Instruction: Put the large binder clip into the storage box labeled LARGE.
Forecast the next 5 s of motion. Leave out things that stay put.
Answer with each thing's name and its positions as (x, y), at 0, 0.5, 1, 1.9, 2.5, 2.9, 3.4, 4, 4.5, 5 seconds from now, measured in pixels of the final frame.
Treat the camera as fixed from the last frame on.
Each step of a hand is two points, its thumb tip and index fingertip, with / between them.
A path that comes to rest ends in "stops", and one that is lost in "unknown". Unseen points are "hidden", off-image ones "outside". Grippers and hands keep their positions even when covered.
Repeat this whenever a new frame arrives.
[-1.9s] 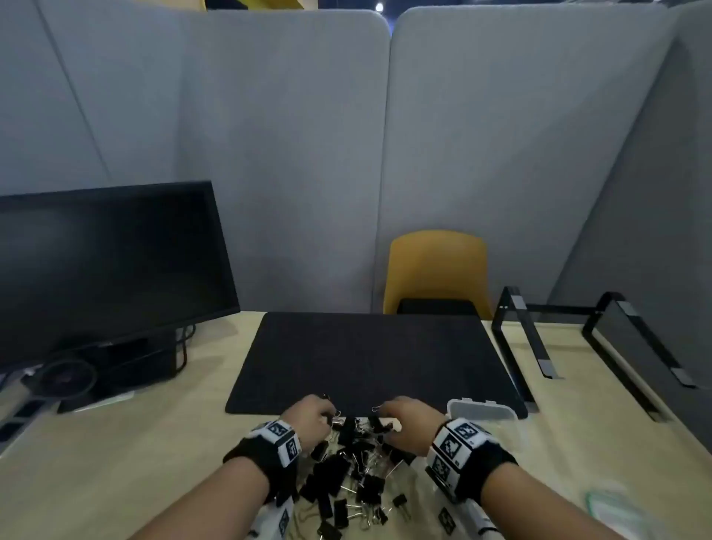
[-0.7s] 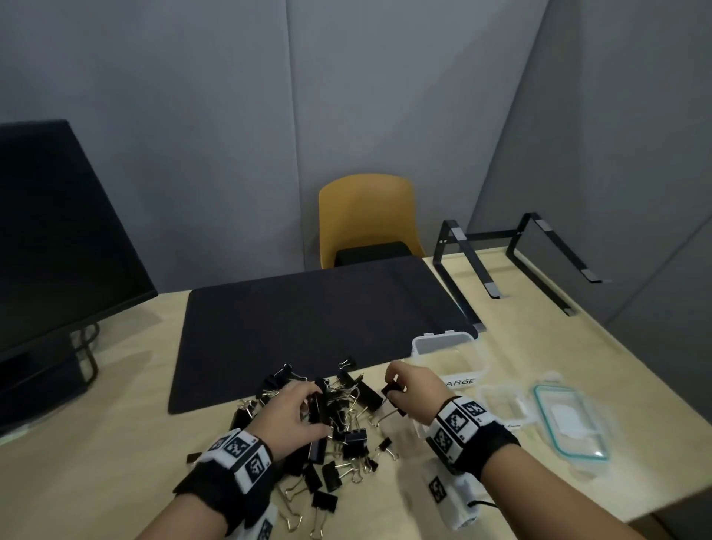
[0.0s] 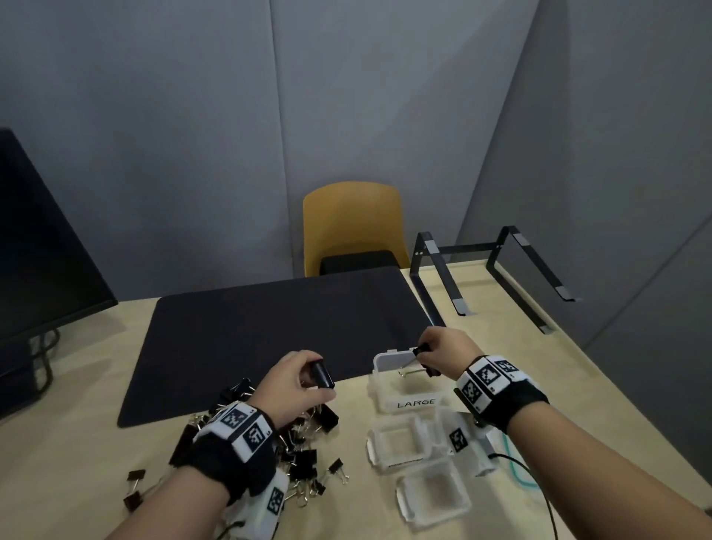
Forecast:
large black binder clip: (427, 359) (423, 381) (426, 381) stops
large black binder clip: (322, 374) (347, 363) (361, 354) (389, 377) (393, 389) stops
large black binder clip: hidden hidden hidden hidden hidden hidden hidden (271, 460) (276, 457) (272, 443)
left hand: (334, 391)/(326, 359) (360, 381)/(351, 348) (378, 363)/(372, 332) (399, 390)/(396, 363) (396, 385)/(394, 386) (373, 380)/(371, 355) (273, 436)/(281, 403) (257, 483)/(268, 429) (264, 474)/(276, 426) (273, 472)/(276, 428)
right hand: (422, 353)/(421, 351) (420, 370)/(423, 368) (431, 364)/(422, 367) (436, 378)/(423, 366) (434, 377)/(426, 369) (424, 369)/(419, 352) (345, 417)/(341, 403) (324, 440)/(319, 420) (324, 453)/(317, 398) (321, 435)/(326, 402)

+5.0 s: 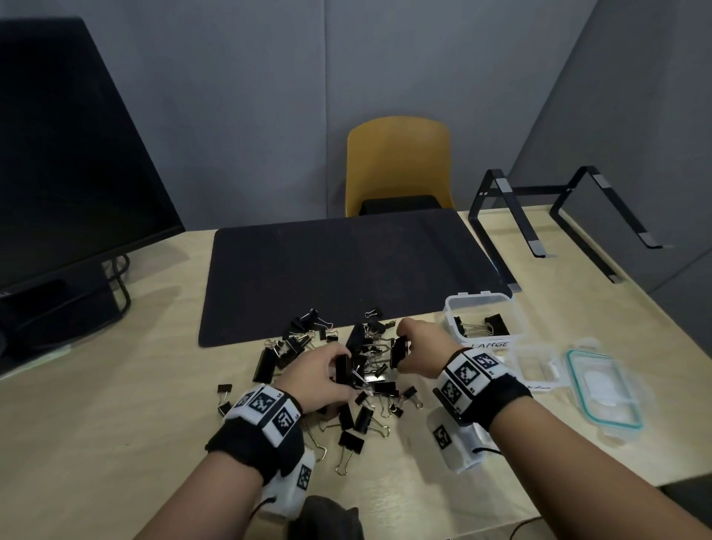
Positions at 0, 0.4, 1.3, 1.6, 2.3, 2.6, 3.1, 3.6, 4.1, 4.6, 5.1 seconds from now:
large black binder clip: (343, 370) (339, 351) (386, 315) (419, 310) (459, 312) (463, 319) (465, 326) stops
large black binder clip: (398, 352) (411, 340) (484, 298) (513, 302) (507, 321) stops
large black binder clip: (266, 365) (266, 365) (266, 365) (266, 365) (266, 365) (266, 365) (266, 365) (266, 365) (266, 363) (267, 361) (282, 360)
left hand: (357, 392)/(354, 355) (361, 368)/(350, 334) (410, 325)/(389, 300) (443, 321)/(424, 294) (482, 327)/(462, 297) (486, 333)/(463, 303) (468, 325)/(458, 310) (396, 347)/(389, 316) (305, 380)/(310, 342) (275, 373)/(255, 338) (283, 367)/(267, 361)
right hand: (398, 363)/(399, 334) (406, 356)/(401, 322) (482, 314)/(476, 282) (513, 315)/(505, 294) (511, 325)/(499, 310) (510, 323)/(497, 305) (508, 319)/(496, 302) (465, 323)/(457, 310) (377, 354)/(367, 328) (365, 354)/(352, 334) (368, 357)/(360, 332)

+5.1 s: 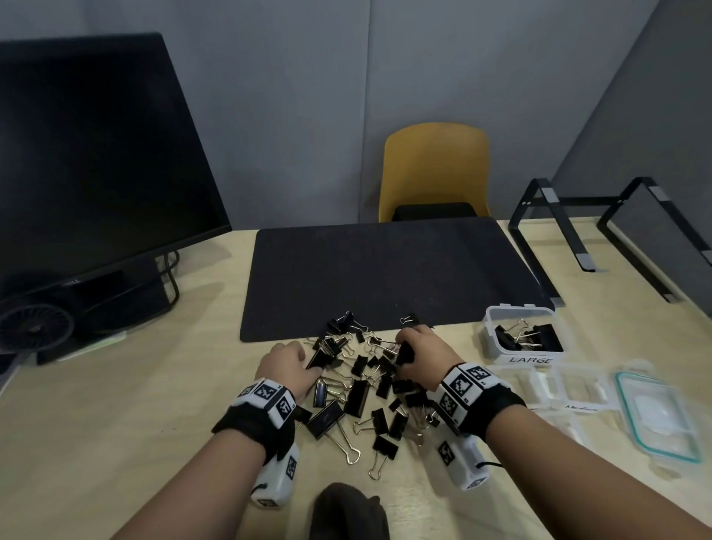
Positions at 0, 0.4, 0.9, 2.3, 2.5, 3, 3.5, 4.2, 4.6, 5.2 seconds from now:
large black binder clip: (318, 360) (324, 363) (335, 342) (494, 307) (503, 312) (499, 322) (498, 323) (503, 332) stops
large black binder clip: (405, 354) (416, 355) (450, 343) (541, 335) (542, 334) (538, 328) (547, 329) (541, 327) stops
left hand: (319, 367)/(303, 360) (332, 374)/(315, 365) (336, 348)/(331, 336) (503, 313)/(495, 299) (517, 313)/(500, 305) (512, 323)/(494, 306) (515, 322)/(486, 301) (381, 372)/(383, 354) (325, 419)/(334, 386) (318, 424)/(350, 387)
right hand: (404, 363)/(396, 338) (409, 366)/(406, 338) (444, 357)/(440, 328) (548, 334)/(539, 323) (548, 334)/(539, 322) (551, 334)/(540, 318) (554, 333)/(543, 312) (455, 373)/(446, 351) (382, 403)/(376, 372) (351, 425)/(363, 384)

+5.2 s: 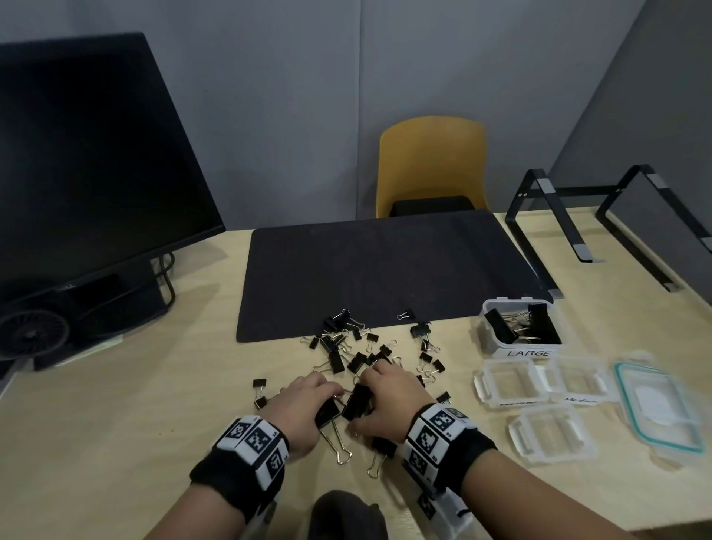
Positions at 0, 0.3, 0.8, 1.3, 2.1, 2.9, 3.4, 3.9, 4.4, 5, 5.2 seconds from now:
large black binder clip: (326, 413) (330, 406) (333, 407) (404, 359) (493, 317) (515, 323) (511, 328) (503, 326) (498, 322) stops
large black binder clip: (357, 402) (358, 403) (375, 387) (464, 337) (552, 329) (551, 326) (549, 326) (551, 325) (552, 325) (546, 321) (545, 319)
left hand: (315, 422)/(347, 385) (332, 425)/(347, 380) (333, 426)/(343, 382) (415, 379)/(406, 339) (509, 332)/(488, 300) (533, 329)/(513, 296) (533, 343)/(508, 297) (515, 330)/(487, 293) (510, 327)/(486, 288) (510, 331)/(489, 291) (506, 322)/(492, 289)
right hand: (348, 423)/(360, 381) (347, 420)/(364, 384) (359, 400)/(371, 376) (455, 343)/(467, 327) (551, 341)/(553, 317) (558, 339)/(553, 308) (554, 340)/(549, 309) (554, 339)/(547, 306) (553, 338)/(549, 306) (551, 336)/(542, 303) (554, 331)/(545, 300)

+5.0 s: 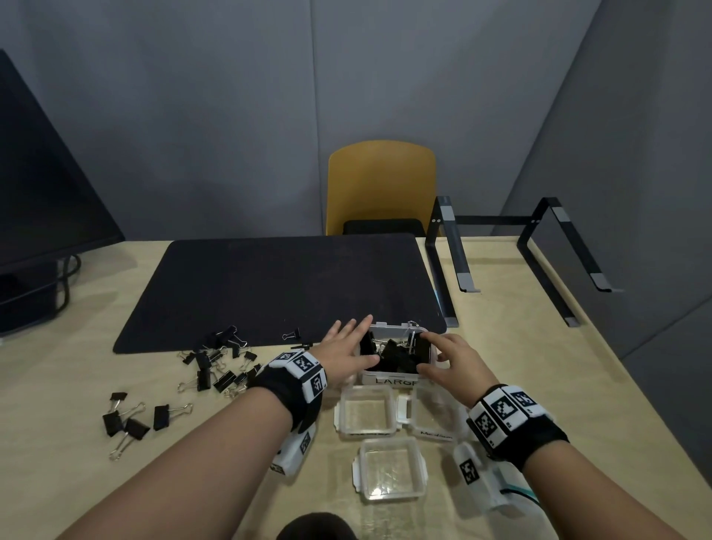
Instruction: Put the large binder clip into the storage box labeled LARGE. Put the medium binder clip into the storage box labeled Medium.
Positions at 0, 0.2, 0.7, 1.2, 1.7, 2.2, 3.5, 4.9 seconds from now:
medium black binder clip: hidden hidden hidden hidden hidden (215, 472) (219, 455) (345, 392)
medium black binder clip: hidden hidden hidden hidden hidden (264, 421) (269, 417) (373, 416)
left hand: (377, 357)/(369, 315) (374, 347)/(371, 313) (374, 347)/(368, 318) (367, 336)/(365, 312) (344, 358)/(342, 330) (228, 417)/(244, 382) (221, 458)/(230, 442) (357, 390)/(359, 384)
right hand: (417, 365)/(419, 330) (422, 360)/(421, 328) (404, 367)/(398, 343) (409, 367)/(401, 338) (400, 357)/(397, 331) (299, 405)/(297, 386) (267, 421)/(272, 408) (382, 404)/(382, 397)

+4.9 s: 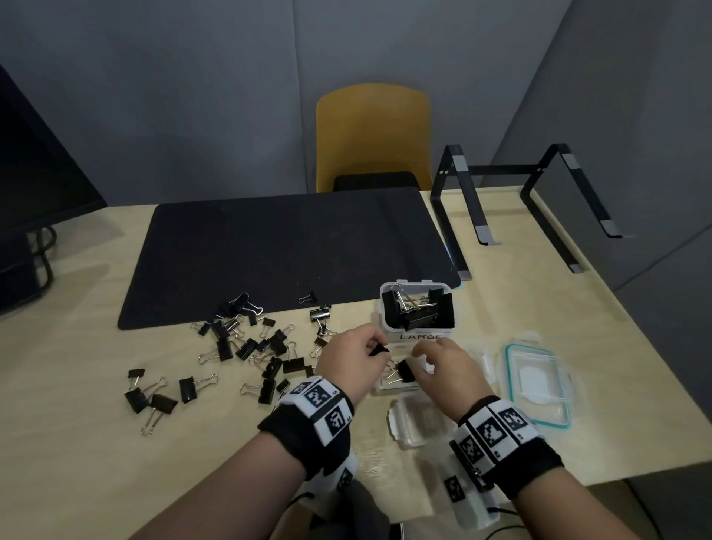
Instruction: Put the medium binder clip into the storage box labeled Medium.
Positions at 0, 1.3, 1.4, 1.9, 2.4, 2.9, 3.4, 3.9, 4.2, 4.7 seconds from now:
medium black binder clip: (378, 351) (373, 367) (373, 367) (373, 367) hidden hidden hidden hidden hidden hidden
medium black binder clip: (267, 391) (267, 391) (273, 407) (291, 392) (376, 357) (398, 365) hidden hidden hidden hidden
medium black binder clip: (294, 365) (294, 365) (294, 365) (294, 364) (302, 362) (362, 357) (398, 359) (377, 360) hidden hidden
left hand: (390, 348)/(391, 342) (268, 375)/(278, 356) (271, 377)/(279, 356) (294, 364)/(298, 346) (308, 360)/(304, 352) (369, 359)/(365, 347) (414, 355)/(397, 352) (344, 345)/(343, 333) (287, 343)/(283, 323) (287, 347)/(273, 324)
right hand: (413, 359)/(410, 353) (294, 405)/(299, 385) (277, 418)/(289, 392) (294, 401)/(305, 384) (383, 362)/(382, 347) (404, 360)/(404, 345) (413, 358)/(408, 347) (385, 360)/(380, 344) (339, 340)/(334, 324) (315, 321)/(313, 308)

